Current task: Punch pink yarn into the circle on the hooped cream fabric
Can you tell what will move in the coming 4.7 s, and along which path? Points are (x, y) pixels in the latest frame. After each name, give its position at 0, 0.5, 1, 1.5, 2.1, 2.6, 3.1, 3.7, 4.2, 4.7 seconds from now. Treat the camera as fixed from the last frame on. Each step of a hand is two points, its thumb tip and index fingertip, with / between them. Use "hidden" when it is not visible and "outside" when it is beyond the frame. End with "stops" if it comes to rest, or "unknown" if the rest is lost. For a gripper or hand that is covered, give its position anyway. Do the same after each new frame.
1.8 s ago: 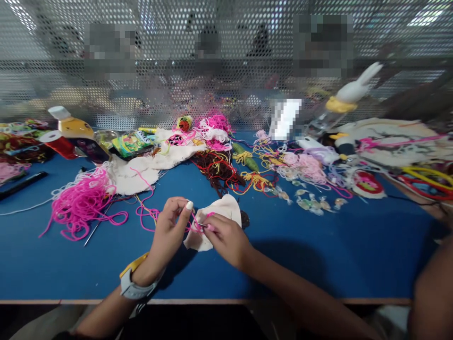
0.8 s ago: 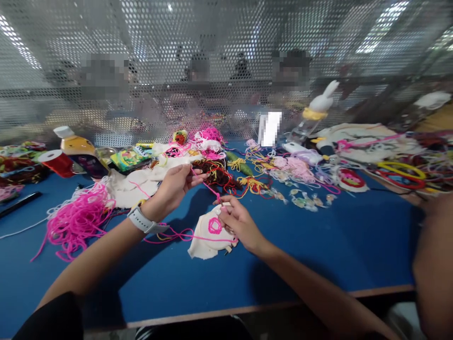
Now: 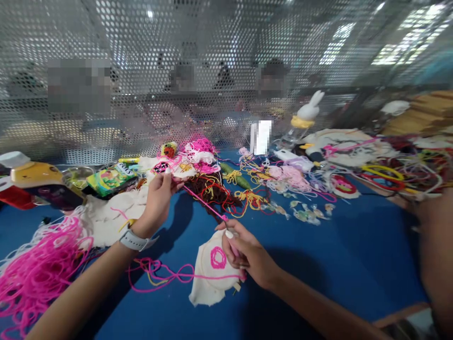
pink punch needle: (234, 247) (237, 261) (242, 272) (243, 240) (208, 228) (215, 219) (216, 210) (217, 231) (218, 223) (219, 218)
pink yarn strand: (202, 201) (200, 208) (199, 212) (184, 301) (182, 236) (171, 225) (164, 234) (153, 247) (188, 230) (182, 216)
left hand: (170, 171)/(174, 177) (173, 175)/(174, 179) (174, 177)/(173, 174) (242, 258)/(243, 249) (171, 243)/(170, 243) (138, 235)/(141, 231) unknown
right hand: (226, 232)/(220, 230) (228, 246)/(216, 230) (234, 237)/(228, 243) (254, 226)/(252, 226) (220, 217)/(229, 206) (224, 210)/(234, 202) (231, 203)/(236, 190) (225, 226)/(232, 202) (228, 219)/(235, 193) (230, 215)/(238, 194)

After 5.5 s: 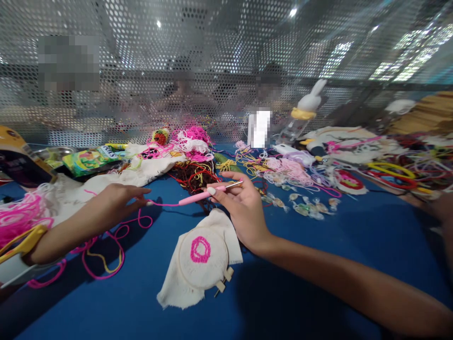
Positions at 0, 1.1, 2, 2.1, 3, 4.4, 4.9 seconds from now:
hooped cream fabric with pink circle: (202, 257) (202, 257) (209, 255) (208, 262) (201, 267) (201, 268) (201, 298)
pink punch needle: (202, 196) (186, 207) (281, 210) (278, 209) (249, 228) (358, 189) (316, 174)
pink yarn strand: (163, 204) (122, 237) (161, 224) (164, 224) (166, 219) (239, 207) (229, 215)
left hand: (146, 201)/(151, 194) (172, 203)/(173, 199) (202, 296)/(210, 227) (200, 306)/(209, 233) (193, 301)/(200, 255) (196, 320)/(206, 244) (193, 314)/(205, 253)
right hand: (214, 189)/(224, 176) (199, 219)/(196, 192) (263, 189)/(257, 191) (257, 192)/(257, 192) (236, 221)/(235, 223) (312, 165)/(315, 166) (285, 167)/(282, 178)

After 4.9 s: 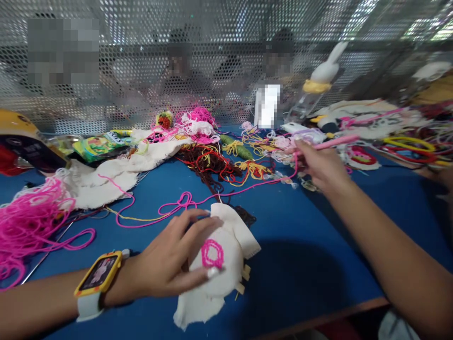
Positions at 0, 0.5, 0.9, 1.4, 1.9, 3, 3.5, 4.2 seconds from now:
hooped cream fabric with pink circle: (215, 260) (214, 261) (214, 261) (214, 261) (214, 261) (214, 261) (218, 256) (209, 230)
pink punch needle: (330, 144) (310, 154) (291, 165) (247, 196) stops
pink yarn strand: (237, 192) (232, 193) (200, 183) (194, 185) stops
left hand: (210, 270)/(218, 222) (181, 197)/(180, 200) (158, 164)/(156, 158) (162, 240)/(171, 218) (148, 266)/(162, 243) (175, 253)/(189, 234) (214, 306)/(226, 222) (210, 259)/(210, 205)

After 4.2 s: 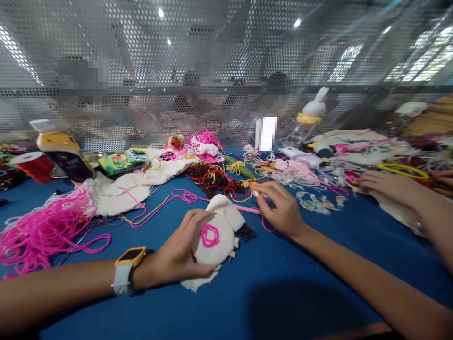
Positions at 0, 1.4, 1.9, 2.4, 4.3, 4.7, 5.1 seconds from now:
hooped cream fabric with pink circle: (214, 240) (206, 231) (205, 231) (207, 228) (208, 243) stops
large scissors with red and yellow handles: (401, 172) (401, 172) (401, 172) (275, 185) (289, 268) (296, 273) (290, 272)
left hand: (214, 268)/(216, 215) (207, 253)/(210, 211) (206, 253)/(210, 212) (205, 253)/(210, 212) (203, 249)/(208, 224) (211, 238)/(211, 238) (209, 232)/(209, 232)
right hand: (257, 197)/(249, 190) (228, 276)/(208, 245) (228, 257)/(215, 243) (276, 181)/(283, 183) (283, 287)/(296, 267) (289, 289)/(302, 269) unknown

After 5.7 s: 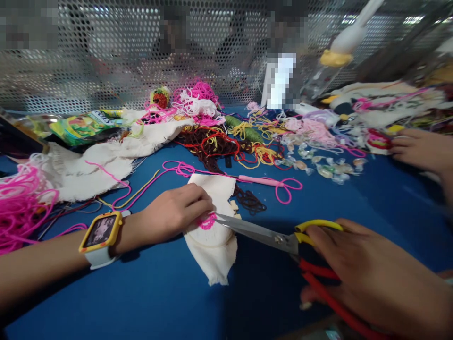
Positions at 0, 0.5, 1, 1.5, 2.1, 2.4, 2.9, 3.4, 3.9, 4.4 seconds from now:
large scissors with red and yellow handles: (292, 244) (286, 242) (288, 243) (286, 242) (283, 244) (285, 245) (287, 246) (287, 246) (280, 242) (277, 242)
right hand: (302, 288)/(316, 257) (297, 261)/(300, 245) (298, 260)/(306, 244) (303, 255)/(303, 247) (299, 301)/(303, 256) (308, 258)/(301, 255) (316, 262)/(302, 256) (308, 264)/(305, 256) (293, 301)/(296, 251) (285, 268)/(305, 263)

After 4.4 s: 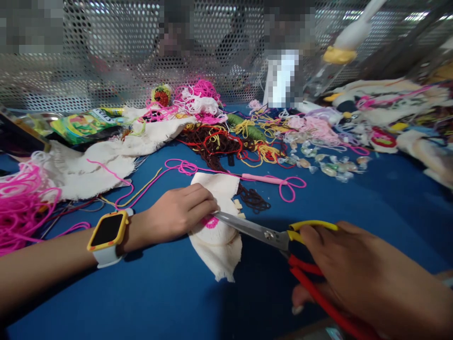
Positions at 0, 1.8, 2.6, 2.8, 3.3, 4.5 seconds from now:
hooped cream fabric with pink circle: (215, 225) (215, 221) (203, 226) (205, 225) (205, 225) (226, 203)
pink punch needle: (262, 178) (262, 178) (285, 133) (303, 128) (299, 151) (332, 197)
pink yarn strand: (190, 168) (190, 168) (202, 163) (205, 164) (209, 159) (312, 227)
large scissors with red and yellow handles: (282, 240) (357, 177) (358, 174) stops
left hand: (213, 214)/(218, 209) (202, 212)/(195, 185) (192, 214)/(182, 186) (192, 216)/(184, 188) (191, 214)/(183, 188) (215, 189)/(211, 163)
right hand: (290, 266)/(311, 261) (343, 164)/(355, 159) (268, 151)/(244, 148) (270, 148)/(252, 140) (278, 149)/(297, 141) (268, 190)/(279, 185)

